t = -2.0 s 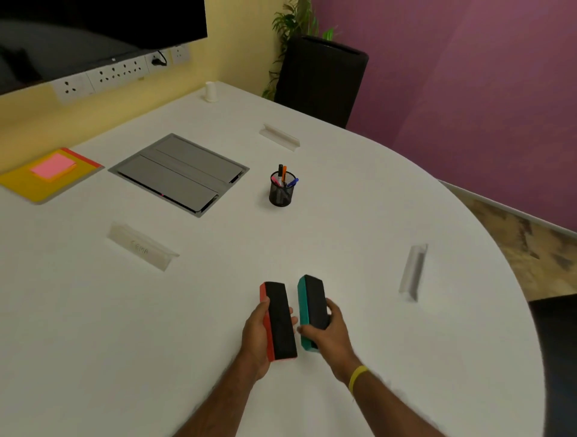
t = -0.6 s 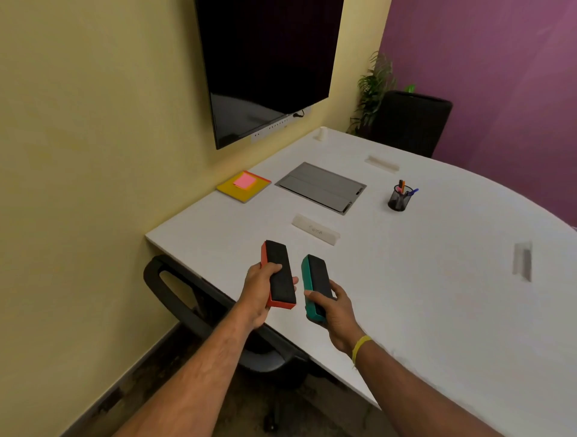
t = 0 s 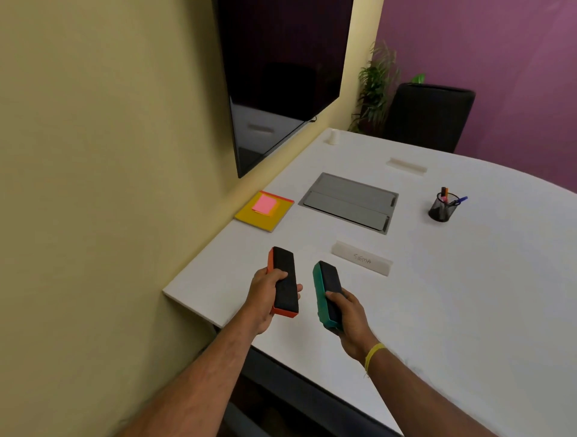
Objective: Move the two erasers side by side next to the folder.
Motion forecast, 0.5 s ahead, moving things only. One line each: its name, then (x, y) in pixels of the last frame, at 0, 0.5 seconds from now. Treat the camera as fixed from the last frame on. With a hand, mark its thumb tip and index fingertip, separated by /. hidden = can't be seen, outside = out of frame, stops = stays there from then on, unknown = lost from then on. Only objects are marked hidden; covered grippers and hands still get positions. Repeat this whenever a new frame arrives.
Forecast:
red and black whiteboard eraser: (284, 282) (251, 256)
teal and black whiteboard eraser: (328, 295) (293, 265)
left hand: (286, 275)/(283, 268) (248, 245)/(255, 248)
right hand: (325, 295)/(330, 290) (287, 267)/(290, 266)

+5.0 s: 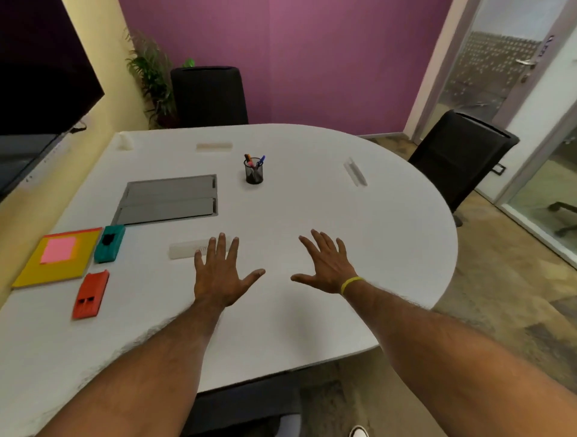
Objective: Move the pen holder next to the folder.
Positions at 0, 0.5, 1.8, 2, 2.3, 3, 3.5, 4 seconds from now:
black mesh pen holder with pens: (254, 171) (254, 171) (254, 171) (255, 169) (255, 169) (287, 186) (317, 217) (290, 256)
left hand: (261, 268)/(234, 237) (302, 239)/(267, 223) (257, 200)/(237, 194) (254, 199)/(235, 193) (255, 198)/(237, 189) (266, 200)/(241, 190) (296, 237)/(258, 219) (256, 307)/(196, 277)
right hand: (292, 275)/(304, 235) (327, 252)/(332, 223) (254, 177)/(266, 165) (248, 175)/(259, 166) (247, 173)/(257, 165) (281, 193)/(289, 177) (315, 230)/(319, 209) (290, 277)/(293, 243)

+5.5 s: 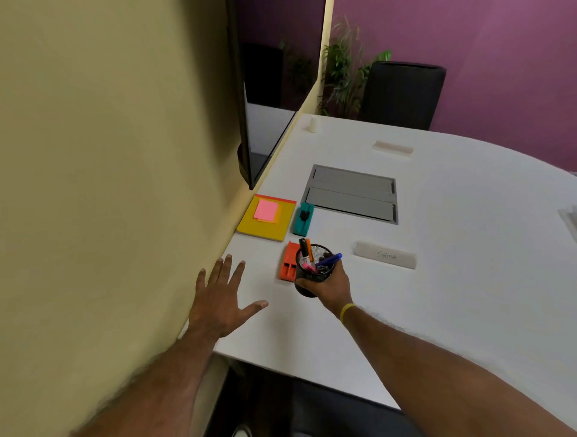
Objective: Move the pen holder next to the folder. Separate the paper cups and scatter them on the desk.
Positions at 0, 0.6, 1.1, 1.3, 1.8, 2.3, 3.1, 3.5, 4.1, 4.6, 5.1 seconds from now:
black mesh pen holder with pens: (314, 268) (263, 246) (258, 240) stops
left hand: (264, 298)/(240, 257) (251, 278)/(240, 250) (250, 277)/(240, 251) (252, 277)/(241, 249) (281, 268)/(273, 235) (368, 320)/(365, 266) outside outside outside outside outside
right hand: (295, 281)/(319, 257) (247, 253)/(268, 242) (242, 249)/(264, 236) (248, 254)/(272, 235) (285, 272)/(310, 247) (378, 337)/(413, 299) outside outside outside outside outside

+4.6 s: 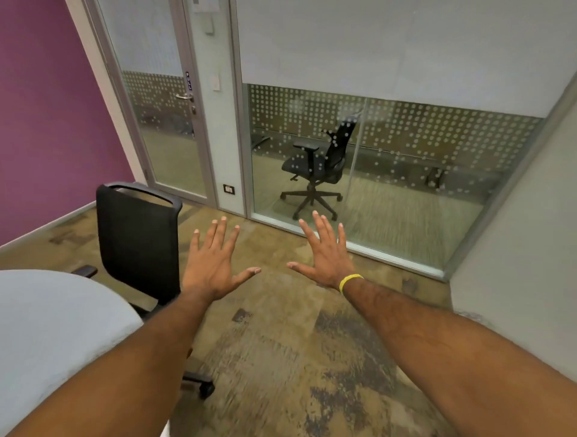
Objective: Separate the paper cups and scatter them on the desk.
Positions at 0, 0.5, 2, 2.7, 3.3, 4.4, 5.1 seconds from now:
left hand: (258, 260)/(234, 219) (229, 178)/(210, 157) (75, 145)/(42, 144) outside outside outside unknown
right hand: (287, 258)/(302, 216) (250, 178)/(257, 151) (92, 138)/(77, 125) outside outside outside unknown

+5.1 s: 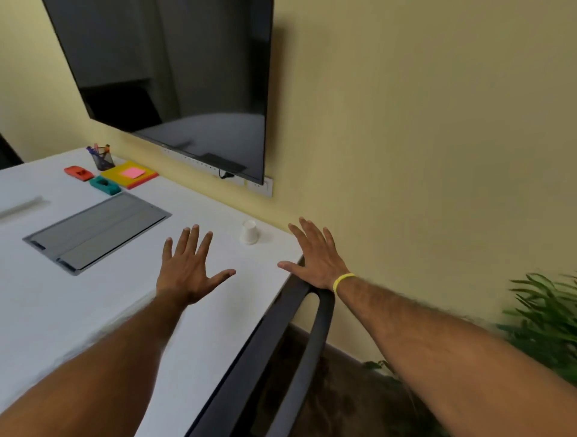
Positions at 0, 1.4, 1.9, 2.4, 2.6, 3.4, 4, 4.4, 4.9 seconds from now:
white paper cup: (250, 232) (250, 229) (224, 235) (151, 281) (114, 323) outside (6, 435) (42, 375) (62, 367)
left hand: (232, 266)/(207, 230) (216, 260)/(186, 252) (214, 247)/(191, 240) (157, 290)/(119, 283) (113, 341)/(71, 334) outside outside outside outside
right hand: (282, 261)/(294, 223) (245, 232)/(251, 222) (223, 225)/(223, 230) (148, 268)/(150, 274) (111, 316)/(125, 294) outside outside/(2, 415) (11, 410)/(48, 364) (38, 398)/(71, 345)

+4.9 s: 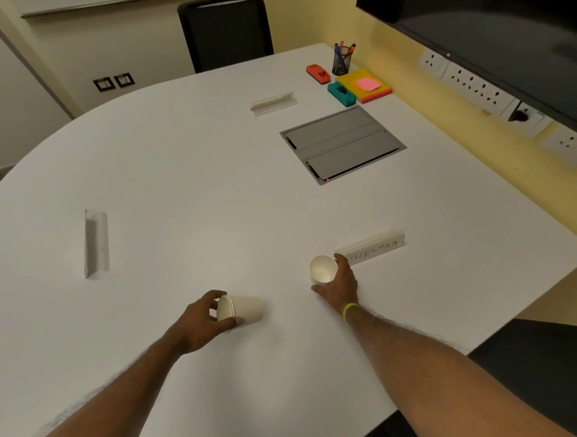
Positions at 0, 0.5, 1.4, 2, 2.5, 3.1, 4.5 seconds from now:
white paper cup: (245, 310) (223, 322) outside outside outside outside (79, 188)
left hand: (239, 320)/(227, 293) (218, 338)/(205, 303) outside outside outside outside outside
right hand: (313, 290)/(334, 258) (243, 345)/(254, 293) outside outside outside outside (65, 201)/(94, 179)

